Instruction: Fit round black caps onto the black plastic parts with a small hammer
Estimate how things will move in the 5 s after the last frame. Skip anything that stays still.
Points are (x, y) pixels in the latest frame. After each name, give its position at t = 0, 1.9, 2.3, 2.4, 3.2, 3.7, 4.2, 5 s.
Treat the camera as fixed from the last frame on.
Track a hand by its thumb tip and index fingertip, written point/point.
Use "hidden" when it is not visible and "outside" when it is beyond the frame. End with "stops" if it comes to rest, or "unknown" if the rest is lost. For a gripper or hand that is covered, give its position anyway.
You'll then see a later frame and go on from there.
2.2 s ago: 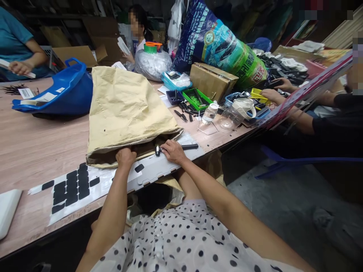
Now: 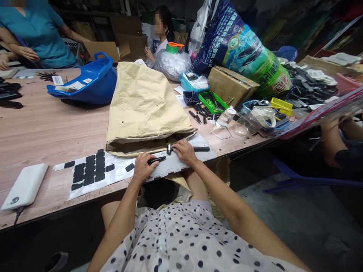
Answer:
small hammer with black handle: (188, 149) (187, 149) (187, 149) (187, 149) (179, 158) (180, 157) (188, 151) (188, 149)
black plastic part: hidden hidden hidden (152, 148) (154, 160) (155, 159) (155, 160) (162, 185)
left hand: (156, 162)/(156, 159) (161, 148)/(161, 145) (157, 144)/(154, 147) (156, 148)/(154, 149) (156, 161)/(156, 158) (156, 160)/(156, 158) (156, 162)/(155, 159) (162, 184)/(163, 183)
right hand: (173, 148)/(170, 148) (172, 150)/(170, 148) (172, 151)/(169, 149) (172, 150)/(169, 149) (164, 154)/(159, 152) (161, 154)/(158, 153) (171, 147)/(167, 146) (172, 150)/(170, 148)

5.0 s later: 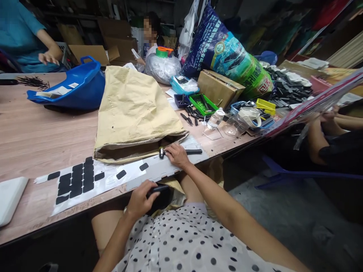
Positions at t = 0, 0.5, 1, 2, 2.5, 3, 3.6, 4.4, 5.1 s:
small hammer with black handle: (181, 152) (181, 152) (181, 152) (174, 158) (174, 160) (179, 153) stops
black plastic part: hidden hidden hidden (147, 163) (147, 162) (146, 164) (146, 165) (155, 199) hidden
right hand: (165, 153)/(163, 151) (165, 153)/(163, 152) (163, 154)/(161, 152) (158, 155)/(154, 152) (156, 158)/(152, 155) (164, 151)/(160, 150) (165, 153)/(162, 151) stops

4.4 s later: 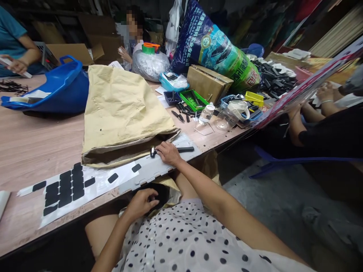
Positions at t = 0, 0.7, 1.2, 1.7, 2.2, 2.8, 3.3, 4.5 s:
small hammer with black handle: (172, 150) (172, 150) (172, 150) (168, 156) (167, 161) (178, 149) (177, 149) (175, 150)
left hand: (155, 199)/(157, 195) (155, 142)/(156, 139) (143, 165)/(144, 162) (144, 165)/(143, 163) (144, 165)/(144, 163) (146, 165)/(146, 164) (144, 168)/(144, 166) (160, 135)/(163, 134)
right hand: (157, 152)/(155, 150) (157, 154)/(155, 152) (159, 153)/(155, 151) (154, 155)/(147, 152) (151, 161)/(145, 157) (162, 148)/(158, 147) (163, 149)/(159, 147) (161, 152)/(158, 150)

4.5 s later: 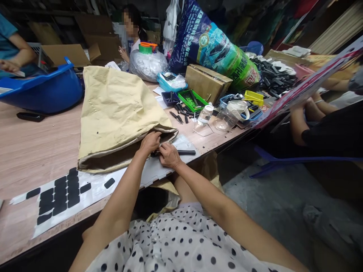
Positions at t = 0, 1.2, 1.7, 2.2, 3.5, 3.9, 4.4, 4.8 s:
small hammer with black handle: (174, 153) (175, 152) (167, 166) (168, 166) (174, 156) stops
black plastic part: hidden (144, 166) (140, 168) (140, 166) (154, 201) hidden hidden hidden
left hand: (158, 137)/(161, 136) (144, 167)/(144, 164) (143, 169)/(144, 167) (142, 168)/(144, 167) (153, 202)/(156, 200) (148, 174)/(150, 176) (128, 134)/(126, 131) unknown
right hand: (160, 154)/(157, 152) (160, 152)/(156, 151) (151, 162)/(145, 159) (152, 163)/(147, 160) (160, 154)/(156, 152) stops

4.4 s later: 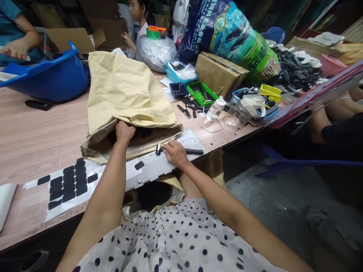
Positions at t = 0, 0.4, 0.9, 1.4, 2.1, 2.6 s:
small hammer with black handle: (180, 151) (180, 151) (180, 150) (174, 156) (171, 162) (181, 148)
right hand: (164, 150)/(160, 148) (163, 150)/(160, 147) (164, 149)/(160, 147) (158, 151)/(153, 148) (153, 156)/(148, 154) (165, 144)/(162, 143)

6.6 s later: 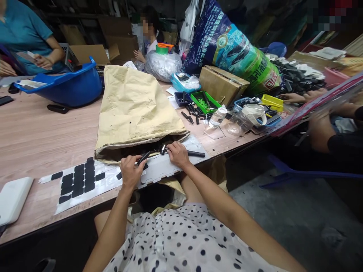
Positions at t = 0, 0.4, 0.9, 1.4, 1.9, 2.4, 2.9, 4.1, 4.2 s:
small hammer with black handle: (183, 152) (184, 154) (173, 167) (177, 167) (184, 156) stops
black plastic part: (142, 159) (147, 165) (147, 165) (148, 165) (149, 166) (153, 180) hidden hidden hidden
left hand: (143, 159)/(142, 158) (149, 165)/(149, 162) (150, 167)/(150, 163) (150, 167)/(151, 163) (150, 168)/(151, 163) (154, 180)/(155, 178) (158, 191)/(159, 191) (152, 169)/(151, 164) (151, 167)/(151, 162)
right hand: (168, 150)/(166, 148) (169, 151)/(166, 150) (156, 163)/(152, 161) (159, 161)/(155, 160) (169, 155)/(165, 155) stops

